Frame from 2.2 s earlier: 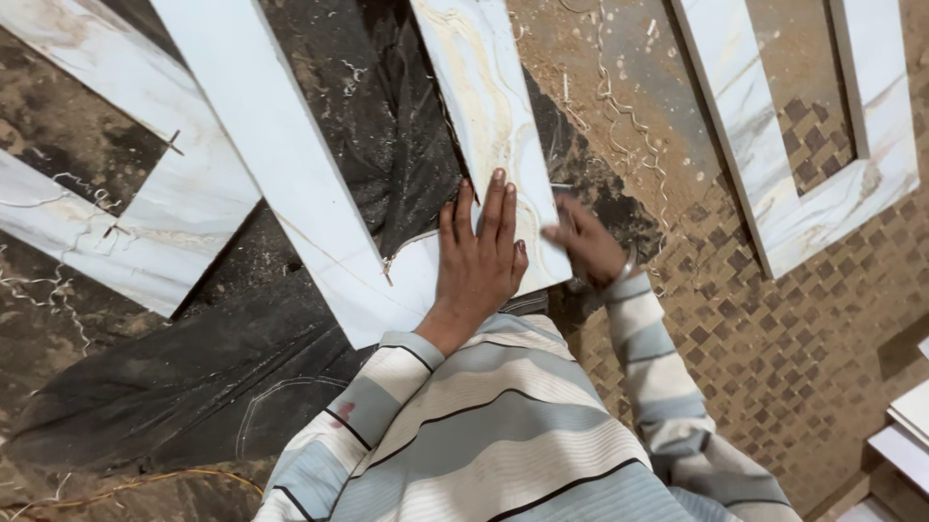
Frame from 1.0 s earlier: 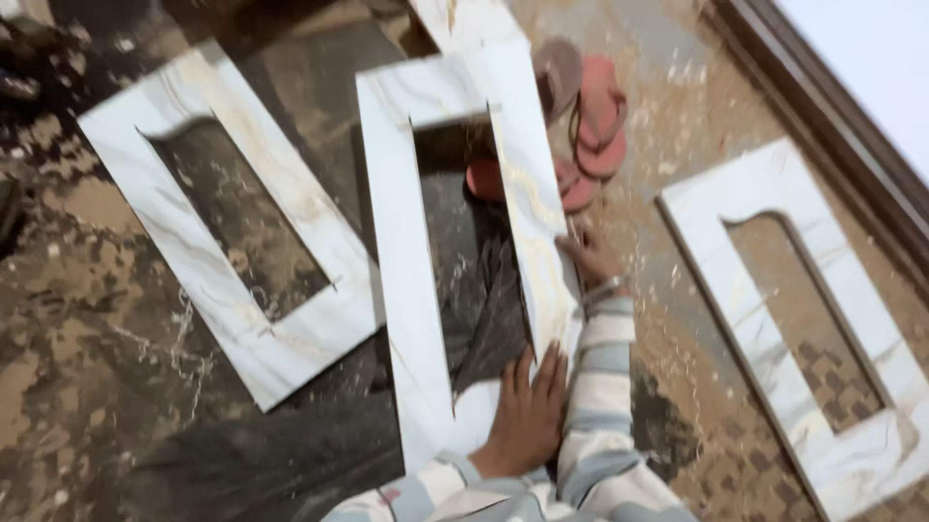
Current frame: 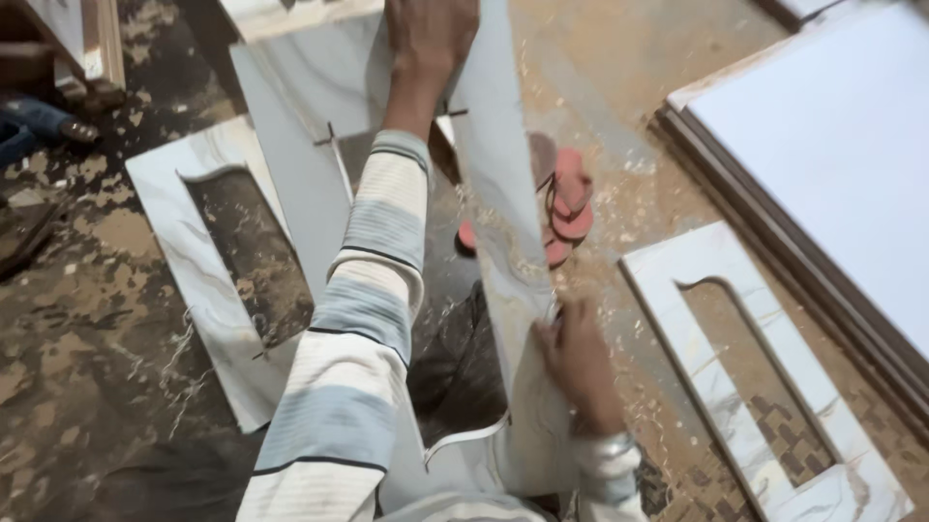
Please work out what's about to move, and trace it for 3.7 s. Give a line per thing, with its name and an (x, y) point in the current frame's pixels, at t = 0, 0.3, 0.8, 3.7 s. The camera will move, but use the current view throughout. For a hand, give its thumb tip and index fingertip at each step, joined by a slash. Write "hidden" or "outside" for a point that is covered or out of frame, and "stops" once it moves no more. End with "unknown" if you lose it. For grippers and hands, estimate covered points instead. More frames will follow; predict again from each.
white marble-patterned cut-out panel: (414, 261) (418, 270) (365, 209) hidden
left hand: outside/(455, 12) outside outside unknown
right hand: (543, 329)/(561, 311) (558, 365)/(569, 355) (509, 100)/(522, 81) (520, 302)/(523, 291)

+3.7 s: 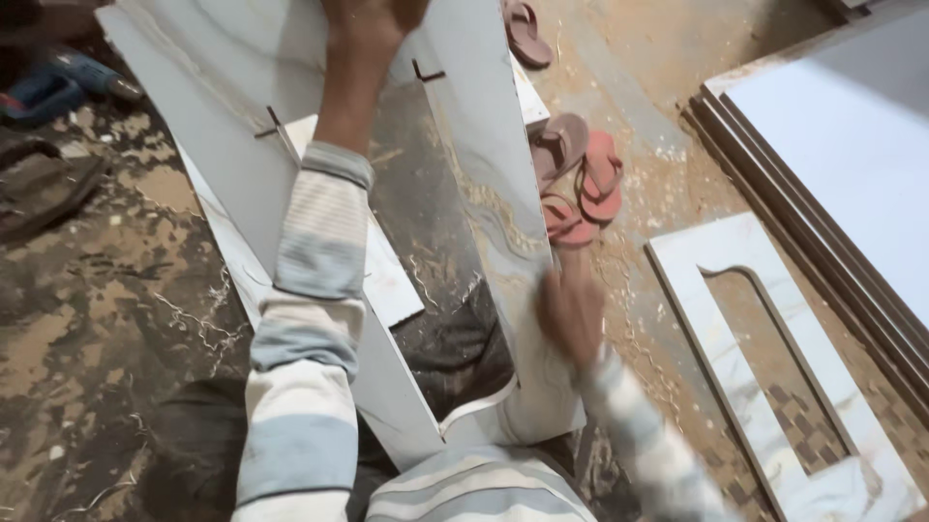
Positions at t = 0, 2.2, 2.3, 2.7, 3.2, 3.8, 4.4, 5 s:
white marble-patterned cut-out panel: hidden (408, 244) (419, 235) (459, 253) (454, 269) (396, 292) (431, 297) (444, 300)
small metal blade: hidden (548, 173) (556, 180) (530, 221) (504, 260) (483, 293) hidden hidden
right hand: (549, 280)/(553, 270) (531, 183)/(520, 146) (537, 189)/(520, 150) (562, 230)/(539, 193) (538, 268)/(526, 250) (472, 299)/(480, 290) (385, 352)/(402, 326) (393, 314)/(394, 330)

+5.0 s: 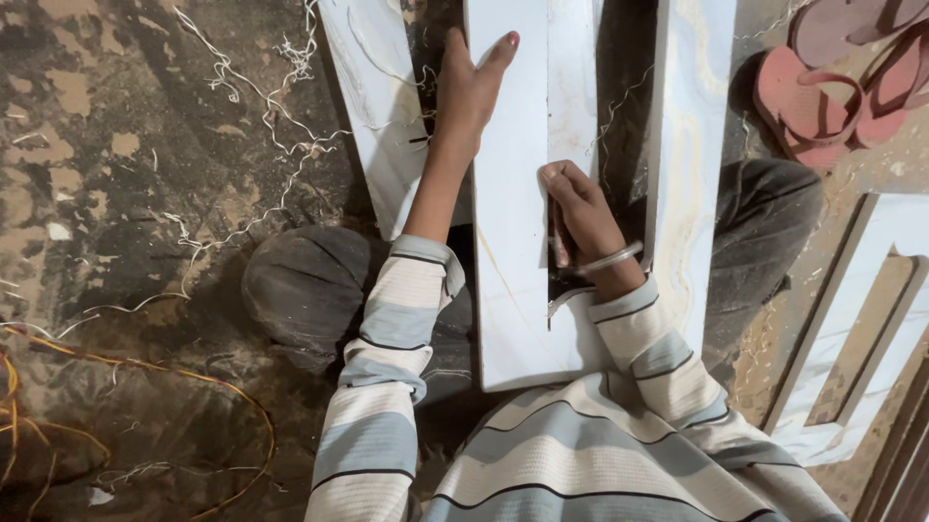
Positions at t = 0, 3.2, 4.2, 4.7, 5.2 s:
white marble-patterned cut-out panel: (602, 160) (592, 170) (590, 162) (586, 149) (580, 153)
left hand: (515, 44)/(481, 36) (480, 52)/outside (488, 46)/outside (491, 48)/outside (476, 52)/outside

